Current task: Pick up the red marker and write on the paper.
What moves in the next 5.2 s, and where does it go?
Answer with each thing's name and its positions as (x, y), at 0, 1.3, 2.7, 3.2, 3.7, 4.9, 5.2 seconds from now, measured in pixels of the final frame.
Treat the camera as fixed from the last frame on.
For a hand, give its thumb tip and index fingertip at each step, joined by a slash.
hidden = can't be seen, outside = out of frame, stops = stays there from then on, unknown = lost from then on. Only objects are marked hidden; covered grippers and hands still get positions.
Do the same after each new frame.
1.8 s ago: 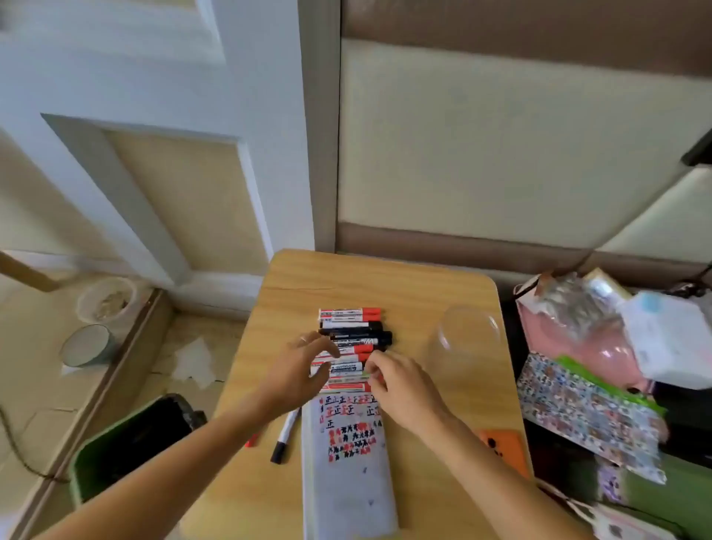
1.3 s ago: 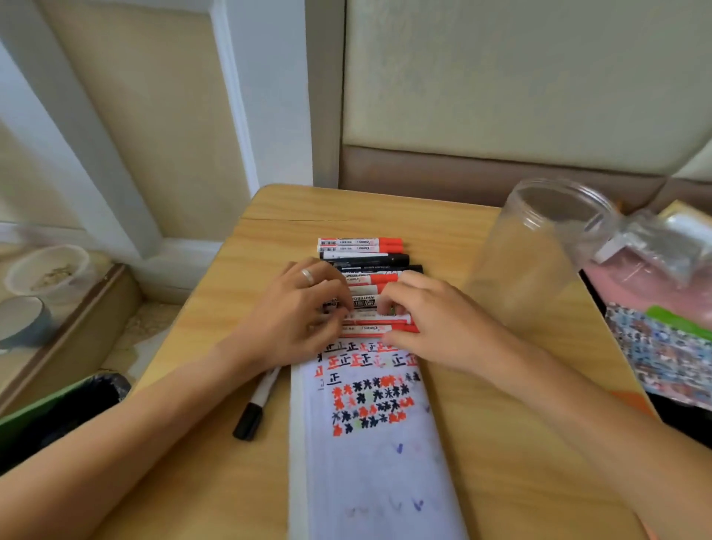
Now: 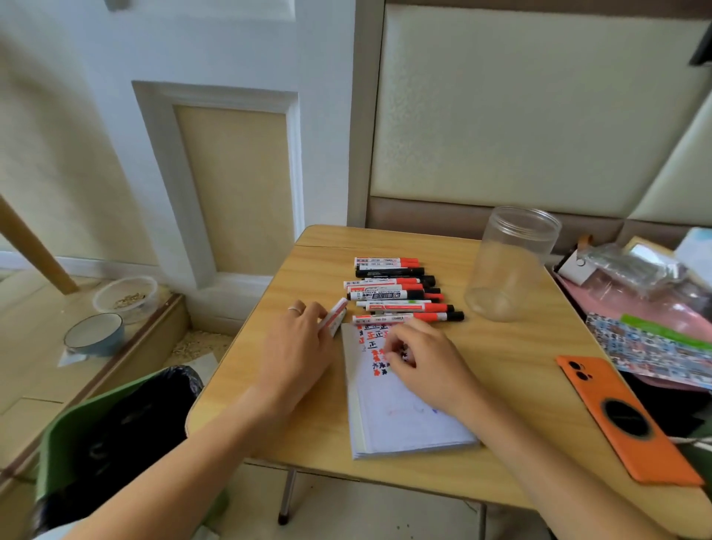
white marker with red cap: (328, 320) (357, 288) (416, 346) (402, 337) (381, 344) (407, 346) (426, 339)
white marker with black cap: (333, 326) hidden (330, 303) stops
left hand: (326, 319)/(327, 310) (361, 294)/(362, 282) (389, 351)/(401, 362) (380, 348)/(372, 358) (374, 338)/(364, 350) (372, 350)/(364, 345) (372, 353)/(364, 345)
right hand: (391, 351)/(389, 355) (387, 323)/(385, 319) (394, 336)/(400, 349) (400, 319)/(406, 338) (377, 347)/(383, 343) (414, 338)/(393, 326) (401, 339)/(409, 344)

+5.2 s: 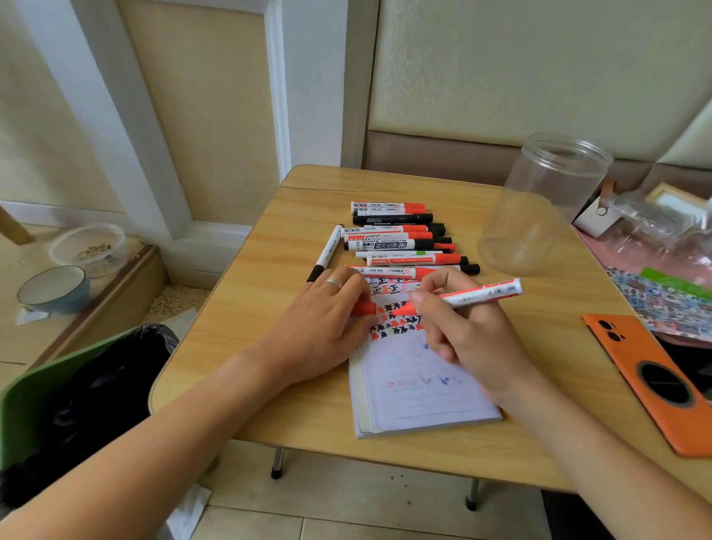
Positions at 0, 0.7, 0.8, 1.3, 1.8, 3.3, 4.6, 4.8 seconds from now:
white marker with red cap: (458, 298) (433, 318) (431, 319) (431, 317) (430, 320) (431, 316) (391, 329) (388, 329)
left hand: (378, 313)/(367, 304) (378, 326)/(365, 301) (377, 326)/(365, 301) (377, 327)/(366, 302) (375, 327)/(366, 300) (363, 316)/(365, 303) (400, 342)/(397, 321) (398, 334)/(391, 329)
right hand: (415, 296)/(424, 303) (392, 321)/(407, 334) (390, 322)/(404, 333) (390, 323)/(405, 334) (389, 323)/(403, 333) (394, 322)/(410, 336) (400, 307)/(400, 318) (398, 307)/(398, 317)

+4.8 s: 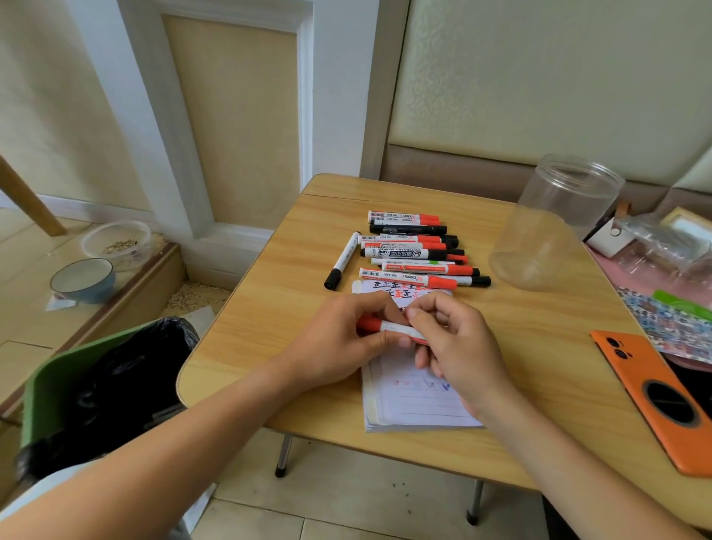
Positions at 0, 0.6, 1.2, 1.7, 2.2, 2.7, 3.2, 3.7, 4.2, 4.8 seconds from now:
white marker with red cap: (400, 331) (403, 334) (307, 282) (286, 278) (287, 283) stops
red whiteboard marker with gray label: (407, 278) (407, 278) (407, 278) (407, 278) (407, 281) (406, 272) (426, 303) (421, 320) (414, 319) (415, 325)
left hand: (409, 337)/(403, 332) (408, 337)/(396, 336) (309, 282)/(301, 281) (287, 280)/(272, 284) (350, 284)/(339, 263) (400, 329)/(385, 307) (394, 333)/(387, 330) (399, 312)/(388, 328) (394, 307)/(386, 324) (385, 305)/(383, 322)
right hand: (411, 312)/(410, 321) (409, 310)/(405, 321) (407, 316)/(397, 321) (406, 321)/(397, 322) (429, 281)/(420, 281) (423, 284)/(424, 279) (441, 279)/(445, 282) (405, 323)/(400, 312) (404, 321)/(400, 317) (391, 326)/(403, 323)

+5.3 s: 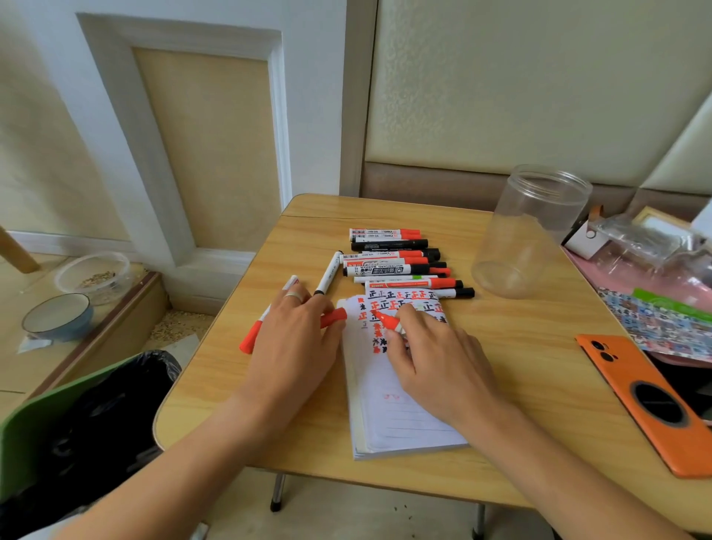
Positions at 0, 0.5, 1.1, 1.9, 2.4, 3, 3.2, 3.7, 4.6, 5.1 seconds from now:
red whiteboard marker with gray label: (405, 331) (420, 316) (445, 312) (424, 335) (422, 341) (418, 342) (420, 342) (420, 343) (417, 348) (425, 340)
left hand: (341, 318)/(333, 311) (369, 339)/(358, 308) (387, 373)/(376, 316) (377, 383)/(376, 325) (376, 386)/(374, 330) (376, 387)/(376, 329) (376, 386)/(376, 330) (377, 387)/(375, 330) (377, 387)/(376, 327) (378, 387)/(377, 322)
right hand: (391, 330)/(402, 335) (421, 313)/(406, 306) (410, 306)/(411, 314) (385, 343)/(400, 345) (387, 345)/(394, 349) (382, 346)/(394, 352) (384, 347)/(396, 351) (383, 347)/(394, 354) (379, 351)/(389, 359) (390, 344)/(400, 353)

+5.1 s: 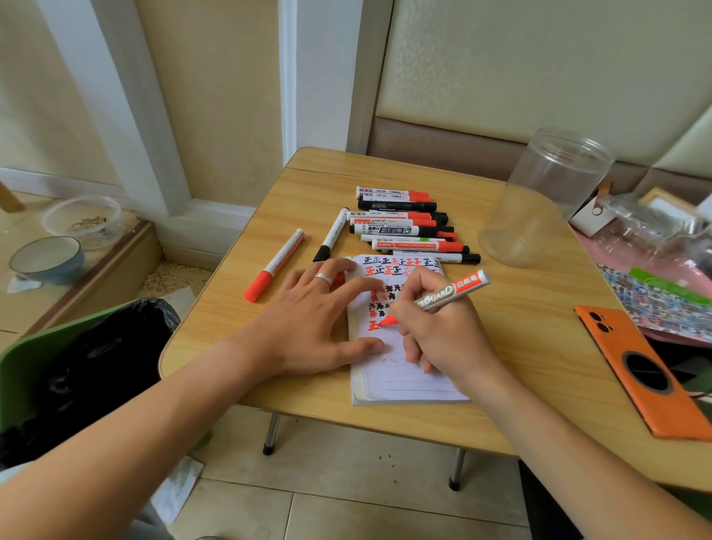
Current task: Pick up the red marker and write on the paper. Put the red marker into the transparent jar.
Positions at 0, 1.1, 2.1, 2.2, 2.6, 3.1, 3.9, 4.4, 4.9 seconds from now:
red whiteboard marker with gray label: (435, 298) (421, 288) (395, 299) (397, 300) (393, 297) (432, 248) (533, 206) (536, 244) (534, 251)
transparent plastic jar: (544, 198) (544, 198) (544, 198) (544, 198) (544, 198) (544, 198) (544, 209) (564, 252) (556, 239)
left hand: (384, 341)/(385, 279) (368, 305)/(371, 292) (399, 297)/(389, 298) (399, 297)/(390, 299) (400, 295)/(389, 294) (391, 310)/(377, 260) (412, 303)/(388, 270) (410, 307)/(387, 274) (399, 303)/(390, 276)
right hand: (397, 301)/(407, 311) (386, 286)/(388, 286) (397, 284)/(403, 302) (397, 284)/(404, 301) (412, 289)/(409, 288) (452, 230)/(455, 232) (547, 138)/(551, 142) (555, 192)/(563, 186) (524, 183)/(530, 164)

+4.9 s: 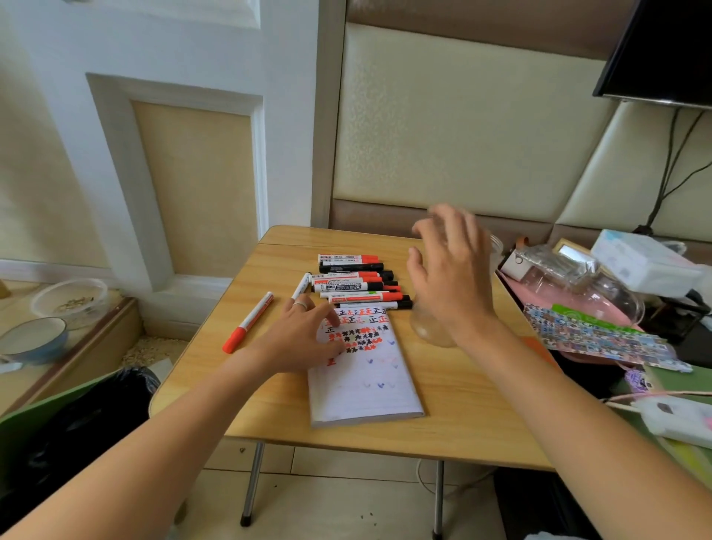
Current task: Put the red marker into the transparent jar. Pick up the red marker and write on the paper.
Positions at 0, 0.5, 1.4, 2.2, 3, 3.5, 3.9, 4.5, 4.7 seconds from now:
white marker with red cap: (365, 297) (358, 297) (364, 323) (370, 325) (382, 309) (383, 323) (380, 330) stops
left hand: (349, 343)/(343, 322) (344, 335)/(340, 319) (347, 325)/(340, 337) (339, 318)/(336, 327) (340, 355)/(338, 310) (344, 363)/(340, 315) (343, 369)/(338, 306) (339, 367)/(329, 311) (340, 369)/(323, 313)
right hand: (421, 246)/(424, 233) (370, 299)/(358, 283) (360, 328)/(358, 324) (350, 327)/(359, 321) (359, 313)/(361, 319) (355, 331)/(358, 331) (348, 337)/(360, 338) stops

